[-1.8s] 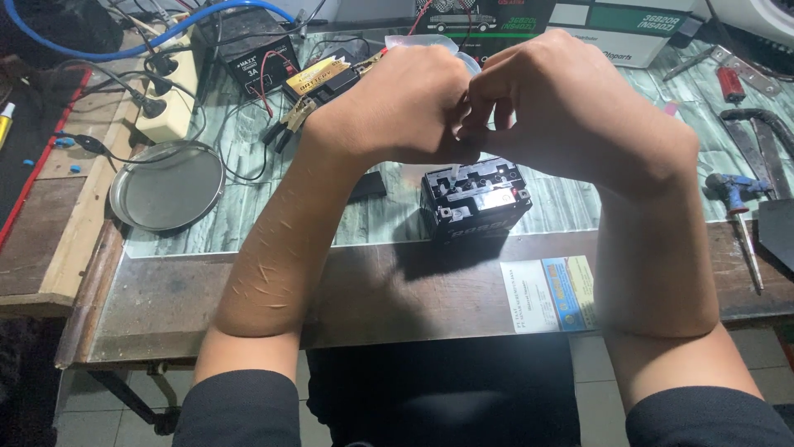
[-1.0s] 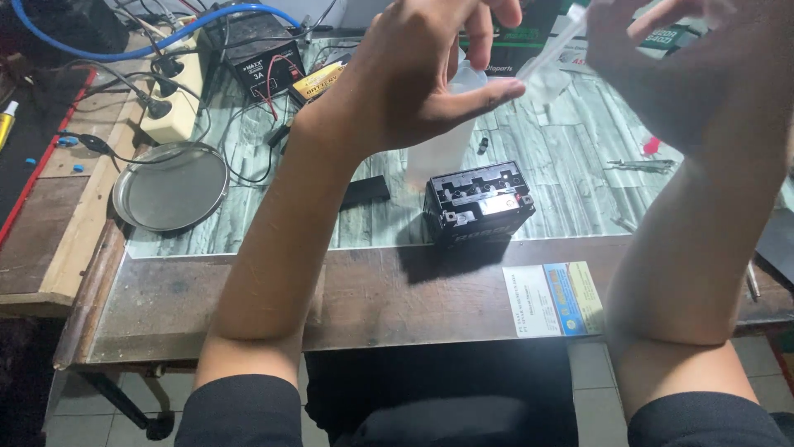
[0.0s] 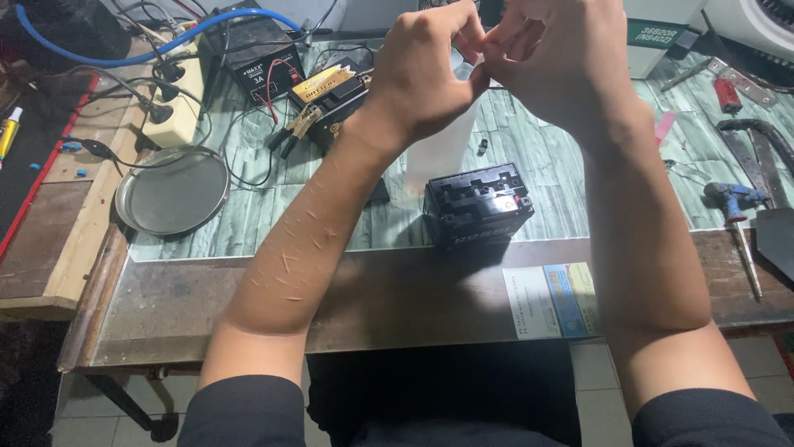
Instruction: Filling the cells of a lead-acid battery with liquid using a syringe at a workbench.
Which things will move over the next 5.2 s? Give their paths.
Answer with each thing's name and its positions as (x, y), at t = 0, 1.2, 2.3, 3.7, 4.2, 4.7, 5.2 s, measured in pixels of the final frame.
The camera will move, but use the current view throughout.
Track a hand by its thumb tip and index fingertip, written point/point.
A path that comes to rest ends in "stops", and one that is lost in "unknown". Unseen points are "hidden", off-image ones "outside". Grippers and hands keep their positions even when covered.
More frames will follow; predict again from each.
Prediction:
thin clear syringe with white plunger: hidden (474, 71) (472, 40) (631, 40) (656, 110) (614, 126) (587, 130)
left hand: (497, 64)/(478, 58) (478, 88)/(469, 78) (473, 56)/(468, 40) outside/(366, 10) unknown
right hand: (485, 52)/(502, 52) (497, 32)/(502, 35) (489, 2)/outside outside/(714, 21) (782, 76)/(683, 122) (738, 80)/(632, 136) (652, 85)/(593, 110)

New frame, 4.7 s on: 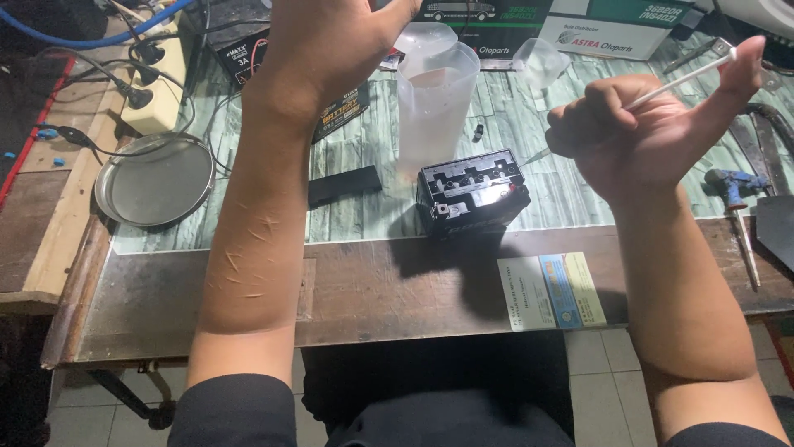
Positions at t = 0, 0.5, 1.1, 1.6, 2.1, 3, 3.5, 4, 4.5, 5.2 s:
thin clear syringe with white plunger: (614, 114) (585, 119) (557, 131) (492, 57) outside (469, 35) (467, 48) (470, 46) (470, 21) (472, 25)
right hand: (752, 64)/(633, 125) (656, 69)/(591, 97) (614, 78)/(594, 82) (482, 44)/(494, 79) outside (451, 9)/(507, 28) outside/(517, 25) outside outside outside

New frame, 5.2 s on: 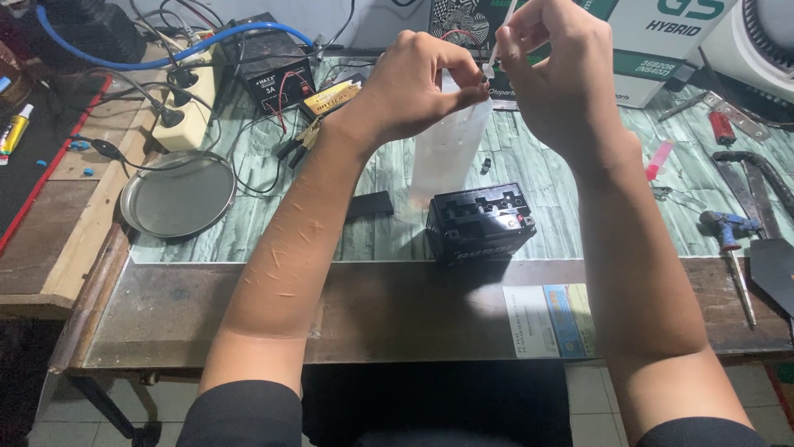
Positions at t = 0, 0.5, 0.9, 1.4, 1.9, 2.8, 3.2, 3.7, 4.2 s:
thin clear syringe with white plunger: (488, 73) (546, 98) (516, 104) (499, 110) (501, 108) (464, 149) (463, 170) (495, 140) (515, 65)
left hand: (495, 98)/(478, 91) (451, 44)/(430, 42) (444, 47)/(419, 45) (448, 53)/(412, 55) (447, 55)/(401, 63) (446, 55)/(427, 52) (441, 56)/(424, 52) (446, 52)/(423, 49) (510, 80)/(481, 52)
right hand: (509, 29)/(513, 41) outside/(645, 71) (589, 14)/(537, 125) (533, 25)/(520, 115) (534, 25)/(520, 115) (458, 96)/(461, 133) (441, 134)/(430, 117) (521, 112)/(495, 94) (536, 60)/(525, 49)

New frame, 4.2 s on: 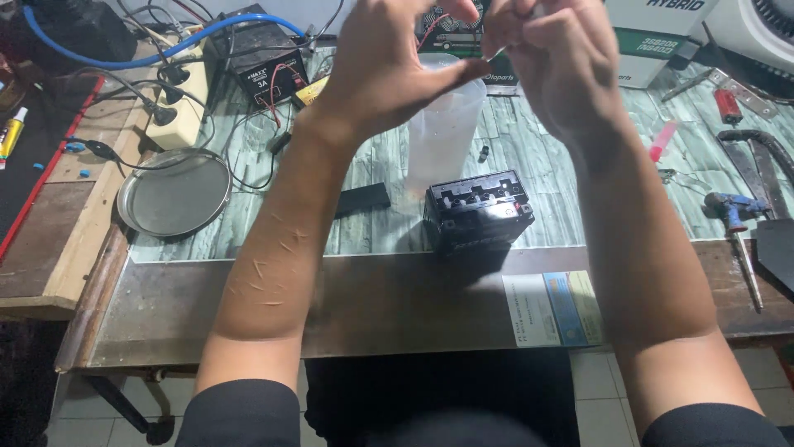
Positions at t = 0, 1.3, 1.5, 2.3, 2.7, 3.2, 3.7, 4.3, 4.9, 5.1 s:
thin clear syringe with white plunger: (506, 46) (467, 62) (469, 62) (471, 76) (469, 72) (473, 70) (475, 71) (474, 74) (527, 29) (544, 16)
left hand: (501, 61)/(470, 33) (491, 79)/(464, 70) (482, 83)/(452, 85) (480, 98)/(457, 96) (481, 97)/(457, 89) (481, 101)/(461, 89) (484, 104)/(461, 92) (479, 104)/(463, 97) (483, 85)/(475, 48) (477, 73)/(471, 25)
right hand: (527, 40)/(516, 28) (451, 56)/(475, 53) (449, 58)/(475, 57) (484, 2)/outside (471, 33)/(491, 44) (467, 34)/(485, 41) (463, 34)/(494, 42) (466, 38)/(486, 45) unknown

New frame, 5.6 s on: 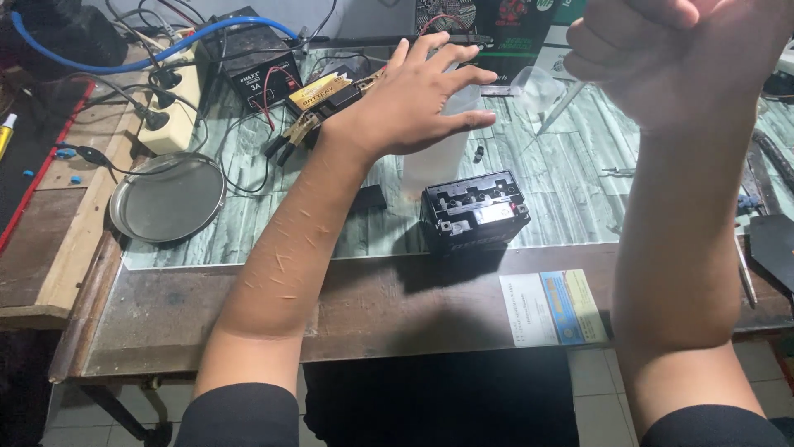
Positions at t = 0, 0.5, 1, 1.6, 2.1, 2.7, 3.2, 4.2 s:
thin clear syringe with white plunger: (583, 82) (653, 121) (658, 137) (642, 140) (634, 139) (595, 148) (555, 166) (468, 41)
left hand: (493, 118)/(496, 80) (484, 129)/(492, 82) (481, 129)/(489, 84) (482, 129)/(489, 83) (483, 127)/(490, 82) (483, 127)/(490, 83) (482, 129)/(488, 85) (476, 70)/(468, 25)
right hand: outside/(681, 26) (785, 81)/(681, 133) (791, 108)/(681, 148) (768, 100)/(666, 148) (768, 109)/(661, 147) (683, 107)/(616, 126) (591, 134)/(639, 111) (457, 11)/(426, 4)

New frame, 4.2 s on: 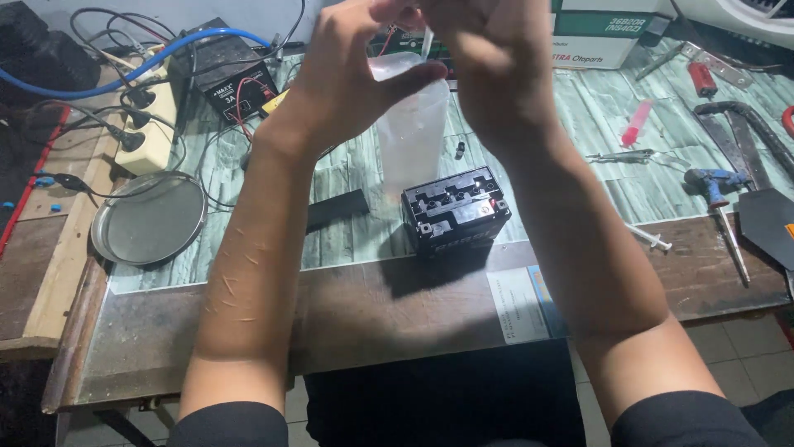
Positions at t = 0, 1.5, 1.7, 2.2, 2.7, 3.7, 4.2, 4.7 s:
thin clear syringe with white plunger: (428, 40) (414, 80) (413, 80) (418, 86) (416, 80) (428, 56) (420, 64) (424, 64)
left hand: (443, 68)/(431, 22) (420, 100)/(414, 73) (423, 102)/(411, 75) (423, 103)/(409, 88) (423, 99)/(404, 78) (425, 88)/(420, 71) (420, 93)/(404, 86) (425, 92)/(410, 80)
right hand: (414, 10)/(381, 5) (417, 66)/(437, 79) (425, 57)/(426, 72) (421, 14)/(445, 24) (419, 44)/(434, 37) (440, 23)/(451, 41) (434, 40)/(444, 48) (435, 32)/(453, 39)

